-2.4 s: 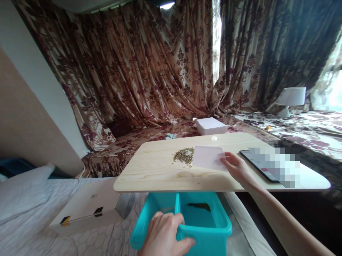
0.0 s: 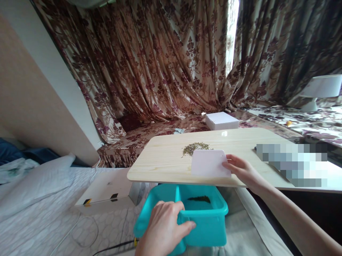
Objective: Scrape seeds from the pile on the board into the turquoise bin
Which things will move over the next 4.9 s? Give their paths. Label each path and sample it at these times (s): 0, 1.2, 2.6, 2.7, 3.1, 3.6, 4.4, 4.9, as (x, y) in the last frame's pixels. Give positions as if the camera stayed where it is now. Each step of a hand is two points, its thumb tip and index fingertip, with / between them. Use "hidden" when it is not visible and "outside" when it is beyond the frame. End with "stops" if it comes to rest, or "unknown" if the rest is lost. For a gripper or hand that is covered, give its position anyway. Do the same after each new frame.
turquoise two-compartment plastic bin: (183, 213) (195, 215) stops
white plastic scraper card: (210, 164) (215, 154) stops
left hand: (192, 223)/(186, 214) (201, 229)/(195, 219) stops
right hand: (222, 161)/(221, 160) (226, 154)/(225, 152) stops

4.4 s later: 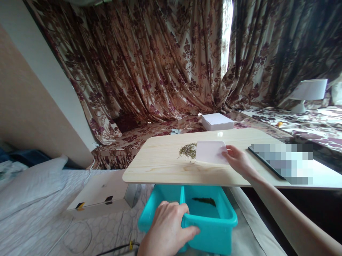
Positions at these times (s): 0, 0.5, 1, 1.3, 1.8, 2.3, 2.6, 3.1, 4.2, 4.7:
turquoise two-compartment plastic bin: (189, 215) (188, 216) (188, 215) (188, 215) (183, 215) (182, 215) (181, 214) (181, 214) (209, 218) (206, 218)
white plastic scraper card: (211, 152) (211, 153) (210, 155) (208, 153) (204, 152) (210, 156) (208, 156) (206, 165) (219, 147) (222, 148)
left hand: (195, 229)/(189, 221) (193, 228)/(188, 220) (193, 229)/(188, 220) (193, 228)/(187, 221) (189, 227)/(184, 219) (188, 227)/(182, 219) (188, 227)/(182, 218) (187, 226)/(182, 217) (217, 233)/(209, 223) (213, 233)/(207, 225)
right hand: (222, 152)/(221, 149) (221, 153)/(220, 150) (221, 153)/(219, 151) (219, 152)/(218, 150) (215, 151)/(213, 149) (221, 154)/(220, 152) (218, 155)/(218, 153) (216, 160)/(215, 159) (231, 150)/(230, 146) (234, 150)/(233, 146)

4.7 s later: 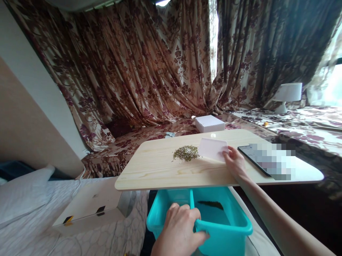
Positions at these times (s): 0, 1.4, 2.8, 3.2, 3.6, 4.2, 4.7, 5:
turquoise two-compartment plastic bin: (199, 220) (195, 219) (194, 219) (194, 219) (194, 219) stops
left hand: (206, 235)/(200, 227) (200, 232)/(197, 225) (199, 233)/(195, 224) (199, 233)/(195, 225) (198, 231)/(195, 225) (195, 232)/(193, 224) stops

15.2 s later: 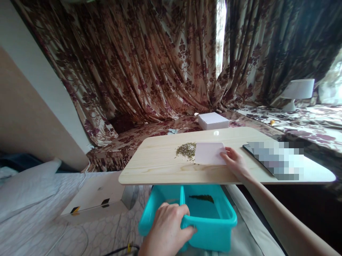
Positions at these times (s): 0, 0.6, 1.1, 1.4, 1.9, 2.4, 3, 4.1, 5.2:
turquoise two-compartment plastic bin: (189, 215) (187, 214) (187, 214) (185, 213) (180, 212) (176, 212) (175, 212) (191, 215) hidden
white plastic scraper card: (210, 154) (210, 154) (210, 155) (209, 155) (207, 161) (201, 160) (192, 161) (212, 151) (214, 152)
left hand: (192, 228)/(190, 220) (190, 227)/(188, 219) (190, 226)/(188, 219) (187, 225)/(186, 218) (183, 223)/(180, 217) (180, 222)/(177, 216) (180, 221)/(176, 217) (196, 230)/(193, 223) unknown
right hand: (222, 152)/(221, 149) (221, 153)/(221, 150) (221, 153)/(221, 150) (220, 154)/(219, 151) (216, 159)/(216, 156) (211, 158)/(211, 157) (201, 158)/(201, 157) (221, 151)/(222, 147) (225, 150)/(224, 147)

